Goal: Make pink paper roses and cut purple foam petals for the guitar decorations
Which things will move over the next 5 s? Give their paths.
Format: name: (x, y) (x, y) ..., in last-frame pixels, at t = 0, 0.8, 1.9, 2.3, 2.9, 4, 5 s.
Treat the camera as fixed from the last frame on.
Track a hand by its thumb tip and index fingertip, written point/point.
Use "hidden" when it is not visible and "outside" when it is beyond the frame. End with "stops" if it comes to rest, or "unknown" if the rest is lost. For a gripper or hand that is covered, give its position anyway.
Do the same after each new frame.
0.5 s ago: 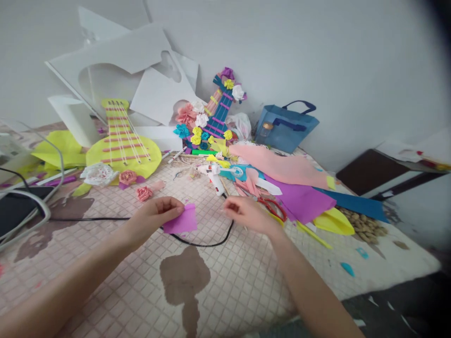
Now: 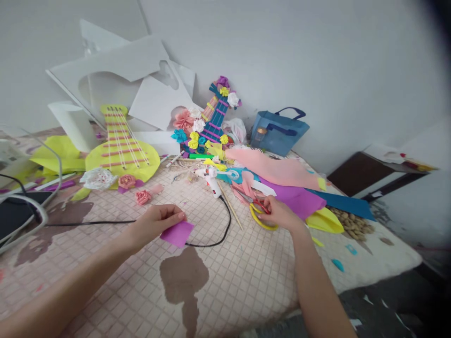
small purple paper square: (178, 233) (177, 233) (181, 238) (181, 238) (181, 238) (181, 238) (184, 239)
scissors with red and yellow handles: (259, 207) (249, 223) (203, 218) (208, 214) (198, 223) (205, 229) (205, 229)
left hand: (190, 216)/(183, 225) (187, 220)/(185, 221) (162, 186)/(176, 202) (101, 169)/(114, 166) (155, 185)/(181, 198) (144, 183)/(146, 179) (175, 231)/(176, 227)
right hand: (259, 216)/(266, 209) (241, 231)/(241, 219) (198, 233)/(205, 226) (208, 223)/(215, 220) (195, 215)/(191, 209) (203, 152)/(199, 154) (191, 224)/(190, 226)

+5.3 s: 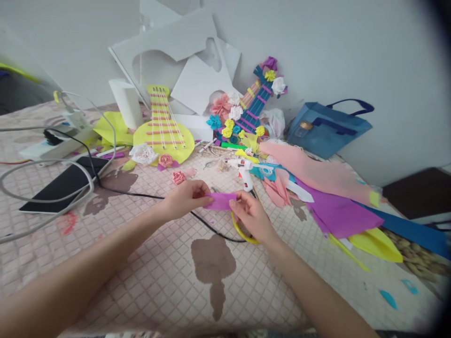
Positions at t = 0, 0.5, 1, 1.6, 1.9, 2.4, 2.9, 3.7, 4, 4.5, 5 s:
small purple paper square: (221, 201) (221, 202) (221, 194) (223, 212) (218, 205) (215, 212) (215, 210) (217, 207) (212, 199) (205, 187) (195, 177)
scissors with red and yellow handles: (241, 220) (241, 220) (241, 220) (241, 220) (241, 220) (241, 220) (241, 220) (241, 220) (242, 214) (240, 210) (252, 200)
left hand: (215, 201)/(209, 201) (220, 200)/(215, 199) (217, 195)/(216, 195) (226, 213)/(226, 213) (224, 205)/(220, 205) (224, 203)/(219, 207) (226, 208)/(224, 210) (226, 203)/(225, 207) (221, 195)/(217, 199) (214, 187)/(212, 185) (205, 177)/(208, 172)
right hand: (228, 202)/(229, 204) (230, 202)/(234, 207) (230, 204)/(234, 203) (233, 202)/(231, 200) (231, 200)/(231, 209) (228, 203)/(230, 216) (225, 207)/(229, 218) (224, 207)/(229, 216) (241, 216)/(247, 212) (249, 219)/(247, 210) (243, 214)/(243, 204)

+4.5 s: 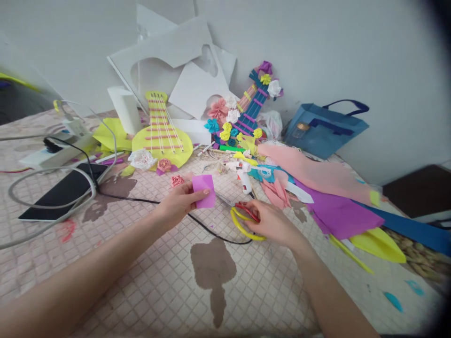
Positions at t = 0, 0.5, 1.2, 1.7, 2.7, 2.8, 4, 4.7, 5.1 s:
small purple paper square: (204, 191) (193, 182) (193, 178) (187, 174) (189, 171) (190, 172) (204, 196) (222, 225) (219, 217)
scissors with red and yellow handles: (239, 213) (249, 203) (238, 215) (233, 216) (230, 224) (230, 225) (242, 210) (254, 203) (255, 201)
left hand: (213, 191)/(211, 189) (203, 181)/(206, 176) (204, 179)/(202, 176) (197, 173)/(200, 168) (199, 171)/(197, 163) (200, 172)/(198, 164) (211, 194)/(213, 192) (217, 215)/(221, 223) (225, 220)/(232, 221)
right hand: (249, 222)/(246, 213) (241, 217)/(242, 207) (243, 222)/(228, 223) (239, 226)/(226, 227) (244, 229)/(224, 237) (243, 229)/(223, 238) (252, 212)/(229, 223) (233, 220)/(235, 209) (237, 215)/(235, 209)

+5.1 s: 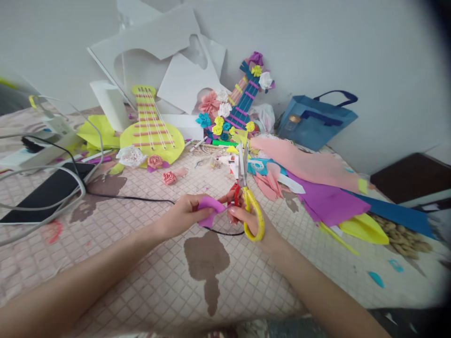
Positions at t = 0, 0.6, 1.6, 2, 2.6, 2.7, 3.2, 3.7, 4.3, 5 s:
small purple paper square: (210, 210) (207, 218) (202, 224) (205, 215) (209, 201) (209, 199) (214, 208) (217, 205) (218, 204) (219, 201)
scissors with red and yellow handles: (244, 192) (244, 194) (231, 201) (232, 199) (240, 194) (237, 195) (242, 193) (247, 193) (249, 192) (251, 191)
left hand: (217, 213)/(223, 213) (218, 211)/(212, 216) (216, 216)/(210, 212) (216, 210)/(209, 210) (218, 206)/(219, 202) (216, 205)/(218, 200) (217, 203)/(219, 206) (216, 204)/(213, 205) (217, 207)/(210, 207) (216, 215)/(222, 203)
right hand: (228, 208)/(227, 201) (226, 208)/(233, 199) (216, 218)/(224, 205) (215, 216)/(223, 203) (221, 209)/(228, 199) (220, 209)/(227, 201) (223, 208)/(230, 198) (226, 205)/(233, 196) (230, 202)/(238, 195) (230, 201)/(239, 194)

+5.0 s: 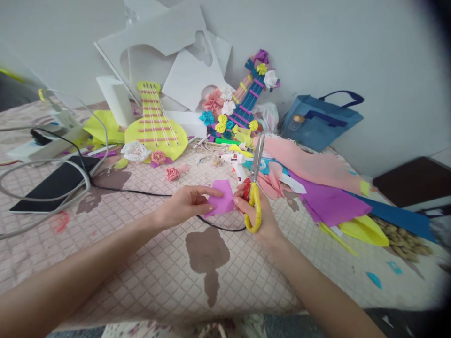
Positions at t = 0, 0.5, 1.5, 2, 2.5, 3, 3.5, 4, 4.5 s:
small purple paper square: (221, 197) (221, 191) (189, 145) (198, 154) (202, 159) stops
scissors with red and yellow handles: (253, 189) (248, 188) (232, 210) (228, 209) stops
left hand: (218, 210)/(224, 199) (219, 210)/(224, 189) (191, 167)/(189, 144) (198, 175)/(198, 153) (203, 179)/(203, 157) stops
right hand: (232, 198)/(241, 191) (229, 202)/(236, 194) (225, 221)/(225, 220) (217, 221)/(222, 222) (218, 219)/(223, 222) (218, 220)/(223, 223) (217, 219)/(223, 222) (217, 219)/(223, 222) (214, 223)/(229, 223)

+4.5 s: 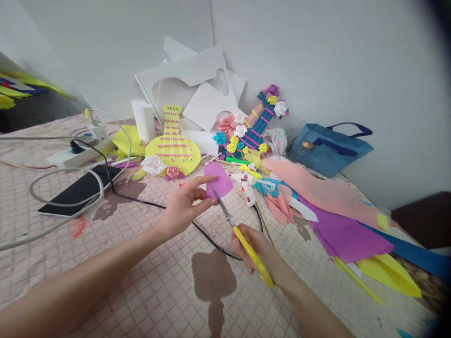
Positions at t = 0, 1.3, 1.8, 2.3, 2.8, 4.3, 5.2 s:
small purple paper square: (218, 180) (218, 185) (220, 190) (221, 191) (220, 192) (221, 198) (221, 198)

